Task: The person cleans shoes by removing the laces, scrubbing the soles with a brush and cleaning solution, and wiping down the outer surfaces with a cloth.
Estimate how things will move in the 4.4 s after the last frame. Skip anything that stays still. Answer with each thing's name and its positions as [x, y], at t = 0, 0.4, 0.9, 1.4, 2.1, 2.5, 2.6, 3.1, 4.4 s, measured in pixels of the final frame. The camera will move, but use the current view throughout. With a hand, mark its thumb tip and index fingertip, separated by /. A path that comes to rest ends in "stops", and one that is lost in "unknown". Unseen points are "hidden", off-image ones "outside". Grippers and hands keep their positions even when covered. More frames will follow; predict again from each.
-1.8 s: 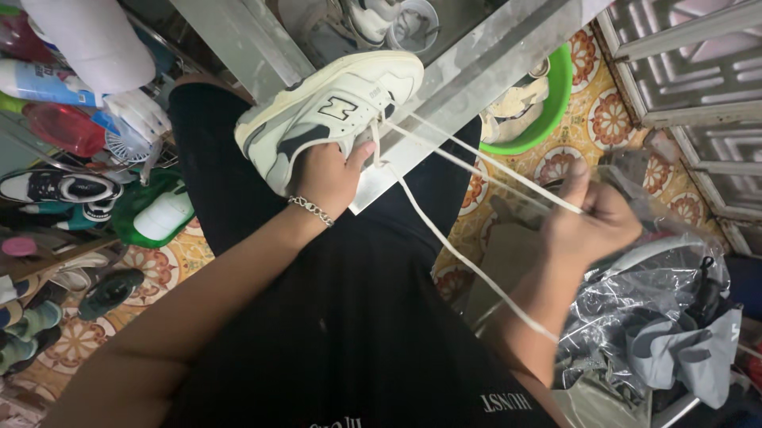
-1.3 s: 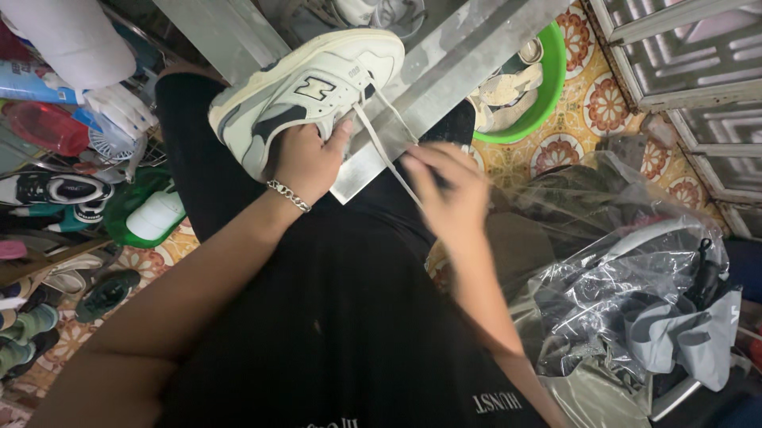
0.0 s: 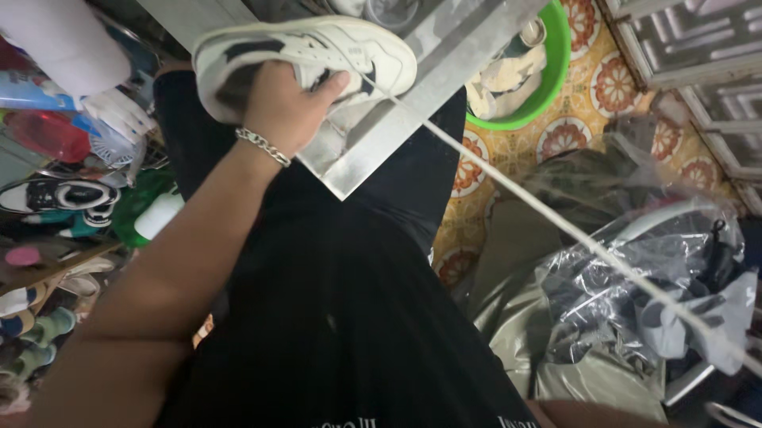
white New Balance sneaker: [307, 65] [337, 111] [336, 105] [338, 74] outside outside stops
white shoelace: [548, 214] [450, 125] [384, 121] [448, 151] [462, 172] [492, 100] [471, 128] [432, 112] outside
left hand: [334, 77]/[328, 68] [363, 102]/[350, 108] [382, 89]/[335, 106] [364, 49]/[334, 49] outside [436, 119]/[440, 134] [433, 160]/[433, 171] [405, 94]/[409, 96] [241, 37]/outside
right hand: [715, 284]/[719, 286] [431, 147]/[450, 132] [378, 132]/[382, 130] [485, 158]/[480, 139] [467, 176]/[455, 183] [507, 90]/[489, 95] [567, 88]/[547, 94] [366, 160]/[375, 121] [281, 117]/[273, 28]

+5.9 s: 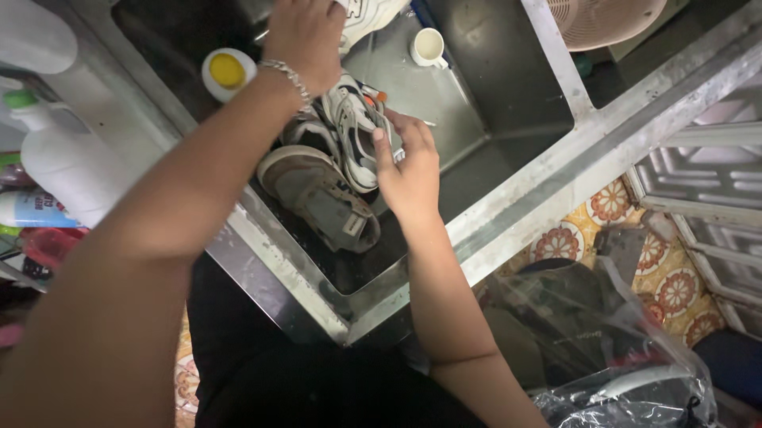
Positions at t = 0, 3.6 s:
left hand: [331, 47]/[332, 12] [331, 64]/[333, 66]
right hand: [380, 133]/[388, 114] [355, 174]/[404, 141]

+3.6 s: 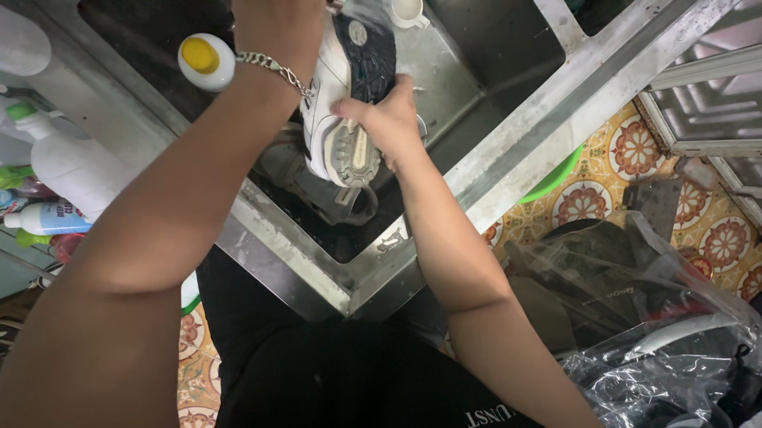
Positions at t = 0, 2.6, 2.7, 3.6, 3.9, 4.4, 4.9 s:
white New Balance sneaker: [349, 95] [155, 98] [159, 100] [192, 105] [196, 137] [305, 159] [276, 272]
white scrub brush with blue bristles: hidden hidden hidden [402, 43] [390, 119] [385, 157] hidden
left hand: [304, 6]/[307, 8] [190, 171]/[103, 126] [191, 175]/[101, 127] [207, 190]/[130, 129] [211, 207]/[134, 140] [296, 256]/[221, 190] [291, 272]/[291, 201]

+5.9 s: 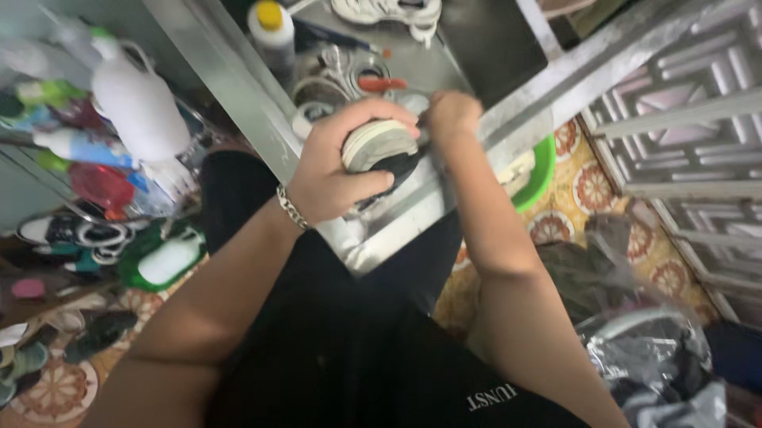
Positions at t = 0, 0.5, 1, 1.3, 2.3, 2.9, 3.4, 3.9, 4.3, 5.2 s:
white New Balance sneaker: [379, 160] [412, 156] [427, 146] [420, 147] [440, 150] [423, 141] [419, 139] [429, 130] stops
white scrub brush with blue bristles: hidden [489, 127] [477, 130] [460, 130] [487, 120] [451, 134] [419, 148] [425, 154] [431, 142] [432, 139]
left hand: [386, 176]/[408, 129] [421, 106]/[446, 122] [457, 77]/[466, 92] [460, 87]/[466, 93] [455, 88]/[469, 110] [444, 91]/[443, 101] [437, 87]/[439, 101] [452, 86]/[444, 86] [452, 91]/[440, 91] unknown
right hand: [426, 116]/[438, 112] [482, 171]/[493, 135] [469, 162]/[489, 128] [455, 168]/[470, 140] [482, 149]/[500, 121] [441, 166]/[450, 153] [430, 175]/[438, 156] [422, 183]/[444, 158] [425, 173]/[451, 145] [421, 171]/[439, 150]

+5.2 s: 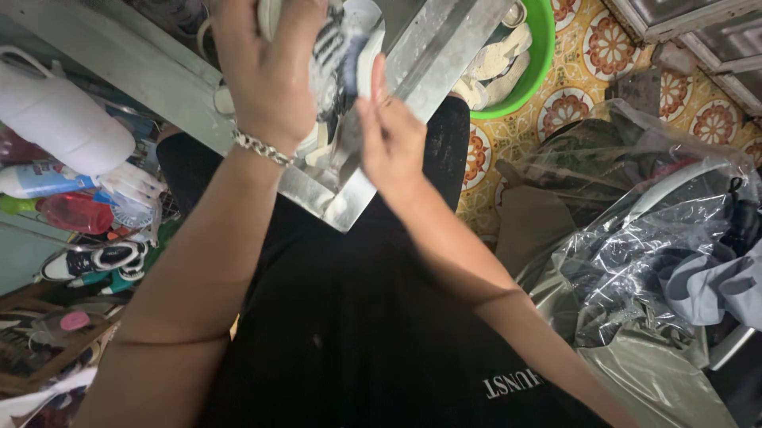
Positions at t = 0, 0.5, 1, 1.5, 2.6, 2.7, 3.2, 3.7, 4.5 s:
white New Balance sneaker: [323, 68] [322, 65] [269, 69] [216, 150] [250, 187] [250, 185] [254, 179] [253, 172] [258, 176]
white scrub brush with blue bristles: [362, 64] [348, 100] [326, 103] [324, 96] [304, 80] [270, 143] [316, 64] [275, 147] [315, 99]
right hand: [356, 113]/[369, 78] [349, 136]/[355, 100] [334, 144]/[333, 126] [322, 130]/[324, 98] [314, 123]/[317, 93] [304, 162]/[316, 147] [321, 107]/[323, 77] [312, 175]/[295, 138] [335, 135]/[320, 103]

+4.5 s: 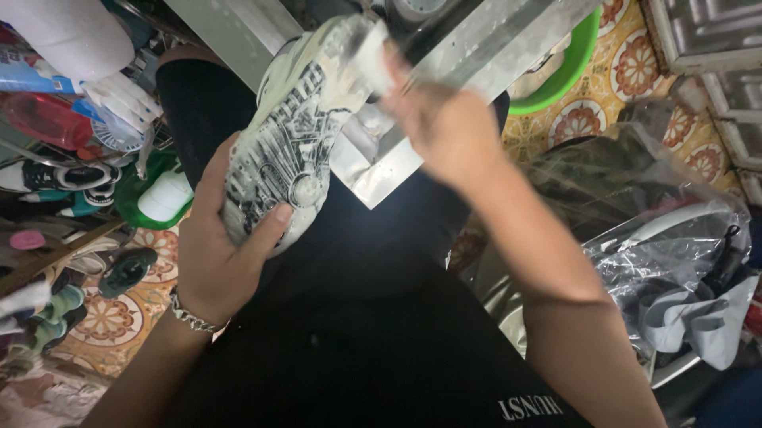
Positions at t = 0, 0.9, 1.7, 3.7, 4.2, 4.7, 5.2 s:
white New Balance sneaker: [298, 133] [310, 138] [292, 137] [320, 91] [346, 90] [352, 96] [350, 95]
white scrub brush with blue bristles: [373, 59] [385, 37] [326, 101] hidden [412, 70] [432, 64] [400, 92]
left hand: [281, 209]/[238, 140] [290, 215]/[249, 145] [283, 217]/[241, 149] [304, 173]/[309, 122] [345, 166]/[347, 107] [340, 171]/[345, 117] [337, 172]/[340, 117]
right hand: [384, 105]/[378, 65] [380, 87]/[386, 42] [364, 124]/[353, 88] [478, 8]/outside [427, 110]/[430, 75] [429, 109]/[432, 68] [417, 123]/[415, 88]

